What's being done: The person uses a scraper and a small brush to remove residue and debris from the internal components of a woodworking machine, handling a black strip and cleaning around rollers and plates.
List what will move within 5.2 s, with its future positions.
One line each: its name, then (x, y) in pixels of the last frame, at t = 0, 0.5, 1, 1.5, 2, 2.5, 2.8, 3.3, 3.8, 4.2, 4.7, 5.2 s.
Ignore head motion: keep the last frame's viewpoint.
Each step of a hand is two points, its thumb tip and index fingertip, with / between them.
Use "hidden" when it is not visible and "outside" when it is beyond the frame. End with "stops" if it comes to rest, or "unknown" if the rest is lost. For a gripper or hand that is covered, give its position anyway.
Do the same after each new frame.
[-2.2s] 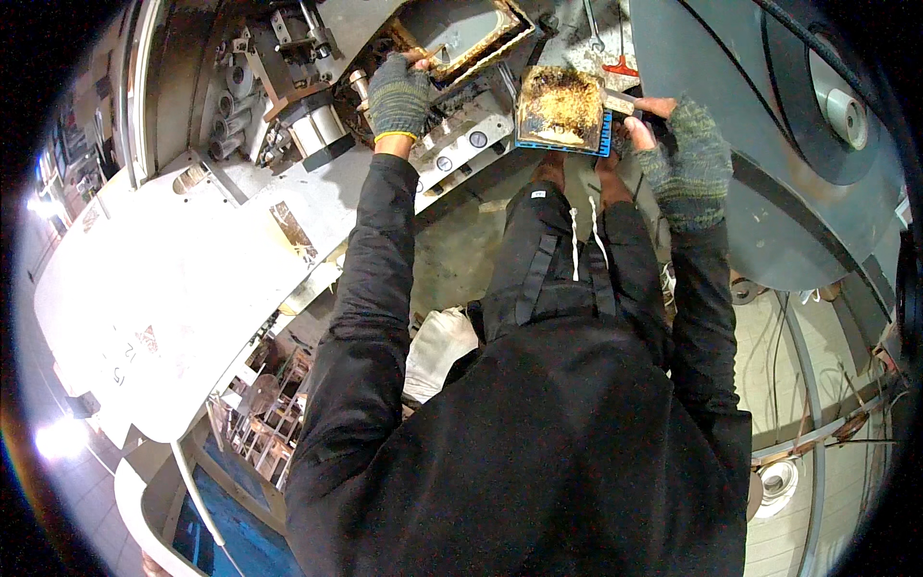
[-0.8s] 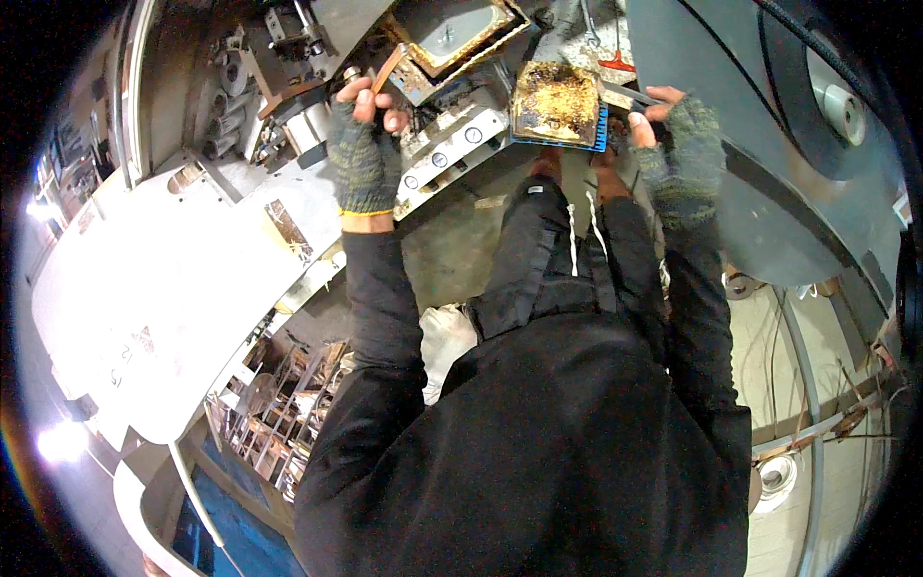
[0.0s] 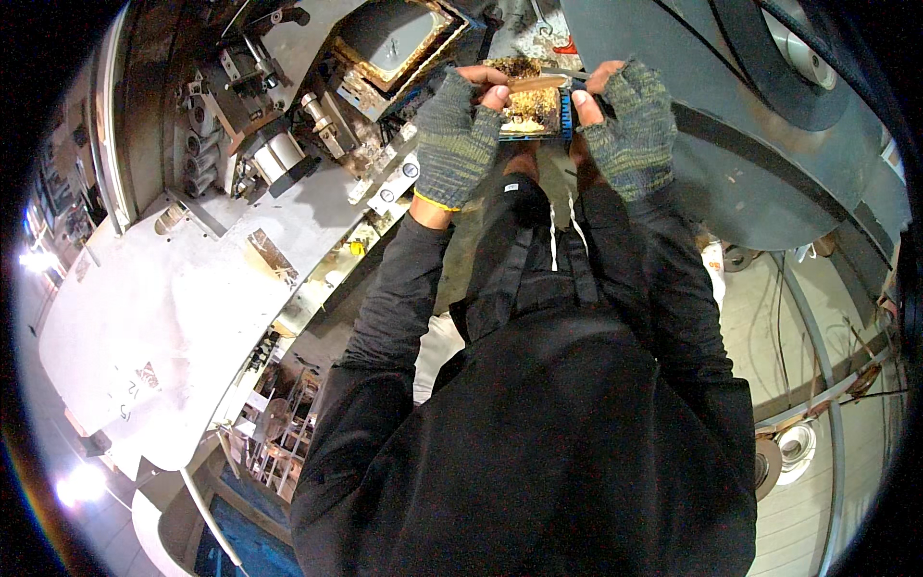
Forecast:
flat wooden scraper stick: (531, 84) (516, 77) (536, 83) (541, 80) (537, 80) (531, 79) (520, 78) (523, 78) (522, 85) (519, 87) (496, 78) (423, 79)
left hand: (503, 88)/(500, 80) (496, 96)/(498, 78) (486, 119)/(521, 87) (491, 106)/(533, 83) (480, 110)/(520, 85) (466, 112)/(507, 87) (468, 111)/(519, 82) (472, 108)/(516, 80) (498, 113)/(506, 89) (510, 102)/(508, 85) (488, 98)/(486, 80) (414, 96)/(408, 92)
right hand: (581, 95)/(594, 90) (577, 95)/(592, 87) (577, 94)/(589, 86) (576, 91)/(587, 86) (576, 92)/(587, 87) (573, 95)/(584, 87) (577, 92)/(583, 79) (574, 82)/(570, 60) (573, 91)/(565, 60) (561, 98)/(563, 68) (556, 98)/(558, 67) (552, 106)/(555, 60)

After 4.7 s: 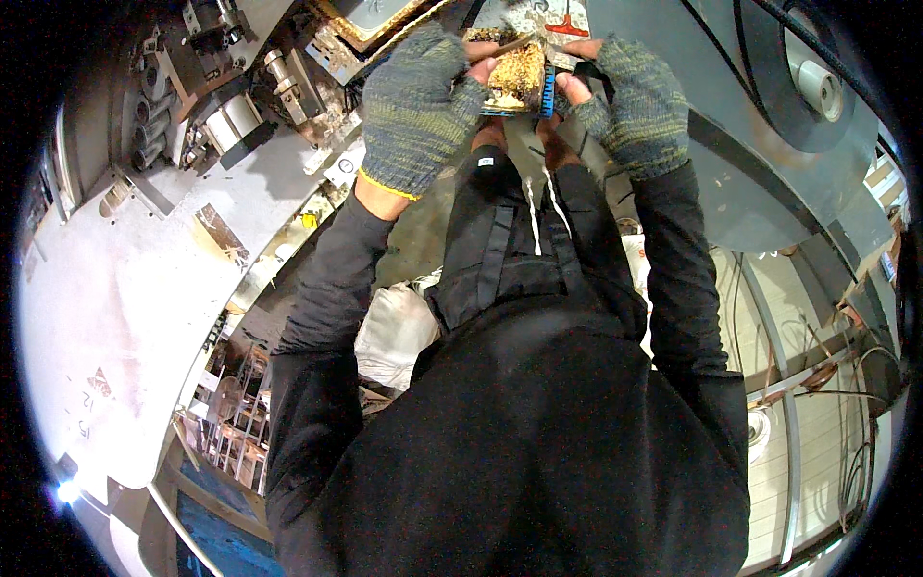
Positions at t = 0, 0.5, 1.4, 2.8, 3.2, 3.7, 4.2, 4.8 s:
flat wooden scraper stick: (505, 48) (414, 39) (379, 17) (309, 5) (343, 4) (322, 2) (293, 16) (318, 9)
left hand: (492, 69)/(492, 48) (402, 57)/(394, 52) (366, 14)/(359, 7) (294, 21)/(302, 22) (323, 19)/(324, 23) (308, 13)/(312, 29) (271, 28)/(299, 43) (306, 29)/(324, 41)
right hand: (562, 79)/(571, 46) (559, 87)/(572, 40) (580, 93)/(591, 43) (586, 81)/(590, 55) stops

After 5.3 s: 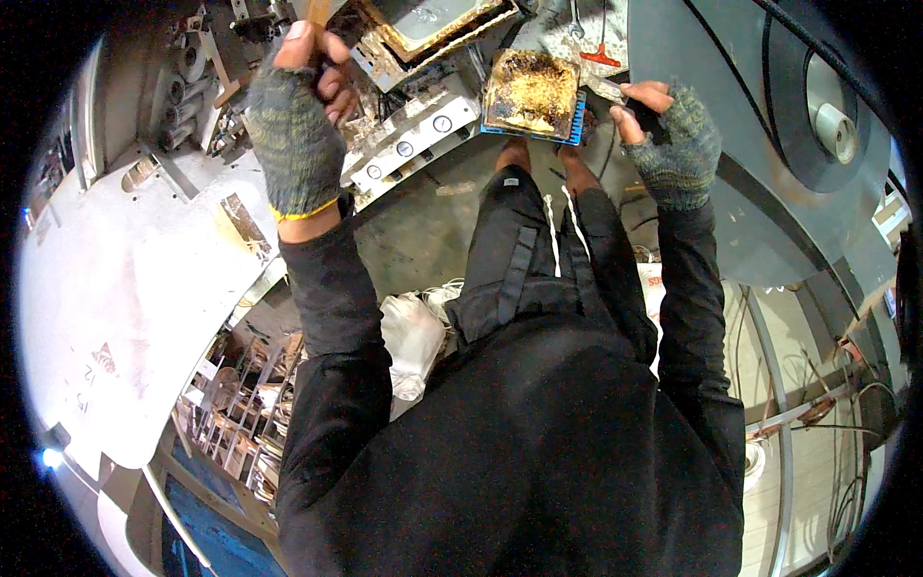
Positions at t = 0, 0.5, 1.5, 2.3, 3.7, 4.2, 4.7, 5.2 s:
flat wooden scraper stick: (316, 14) (421, 8) (447, 30) (589, 93) (583, 92) (585, 92) (525, 74) (454, 78)
small board with black edge strip: (626, 101) (629, 103) (629, 101) (632, 102) (635, 103) (633, 101) (625, 93) (615, 81)
left hand: (300, 28)/(344, 50) (400, 15)/(425, 55) (442, 45)/(439, 60) (573, 98)/(545, 91) (581, 109)/(551, 107) (582, 107)/(549, 100) (520, 87)/(497, 95) (444, 91)/(435, 104)
right hand: (618, 111)/(630, 88) (620, 110)/(631, 89) (622, 109)/(633, 89) (626, 109)/(640, 91) (624, 105)/(637, 88) (623, 105)/(635, 85) (627, 98)/(628, 75) (631, 91)/(616, 59)

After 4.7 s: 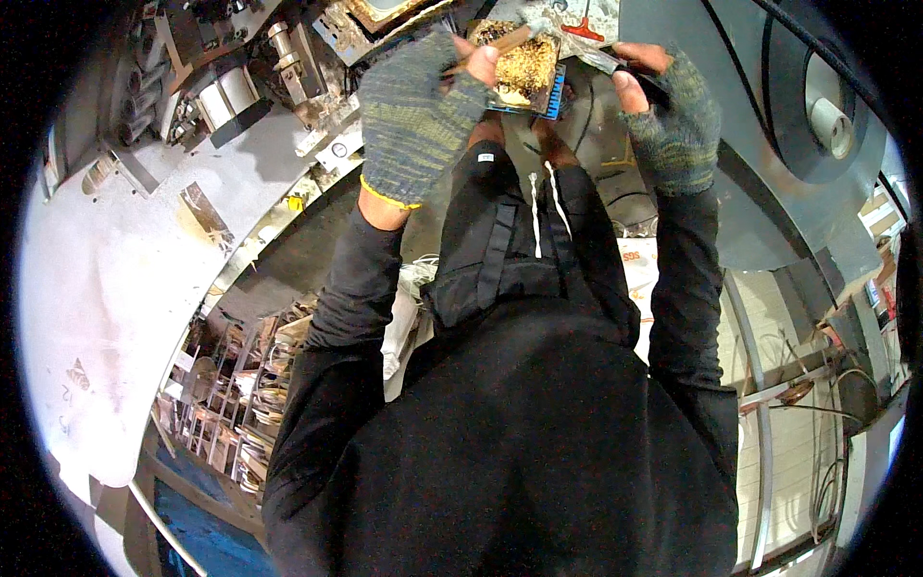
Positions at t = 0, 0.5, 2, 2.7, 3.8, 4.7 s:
flat wooden scraper stick: (508, 42) (426, 46) (416, 56) (334, 85) (345, 196) hidden
small board with black edge strip: (617, 68) (605, 55) (603, 51) (609, 50) (610, 54) (628, 72)
left hand: (501, 56)/(474, 64) (415, 60)/(404, 75) (407, 77)/(405, 88) (322, 109)/(344, 118) (354, 211)/(365, 205) (367, 148)/(344, 156)
right hand: (619, 74)/(622, 50) (623, 66)/(608, 32) (609, 57)/(607, 48) (612, 53)/(615, 49) (611, 99)/(586, 24) (668, 110)/(661, 73)

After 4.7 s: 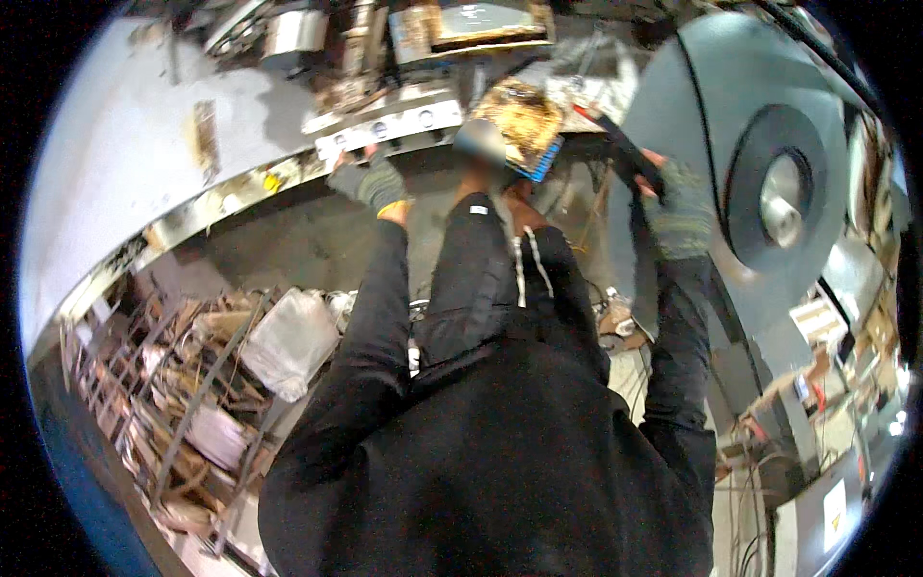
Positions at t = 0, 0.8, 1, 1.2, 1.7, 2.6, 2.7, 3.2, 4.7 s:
left hand: (373, 145)/(351, 143) (626, 131)/(610, 109) (627, 129)/(603, 106) (627, 130)/(607, 110) (624, 133)/(595, 108) (622, 133)/(593, 107) (621, 132)/(591, 107) (610, 121)/(594, 109) (495, 116)/(514, 126)

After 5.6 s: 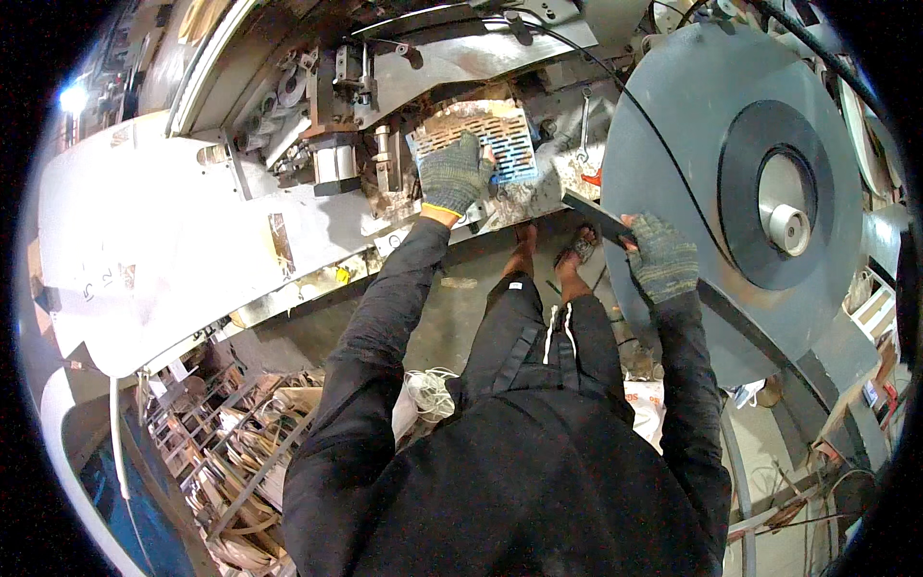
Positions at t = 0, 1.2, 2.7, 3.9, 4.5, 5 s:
small board with black edge strip: (600, 218) (595, 222) (607, 192) (606, 184) (603, 182) (600, 189)
left hand: (492, 151)/(470, 151) (596, 217)/(583, 195) (607, 192)/(604, 190) (616, 190)/(605, 189) (607, 185)/(595, 186) (607, 193)/(594, 185)
right hand: (632, 243)/(630, 220) (635, 252)/(627, 222) (639, 241)/(644, 209) (640, 243)/(649, 210) (637, 240)/(647, 210) (632, 238)/(640, 212)

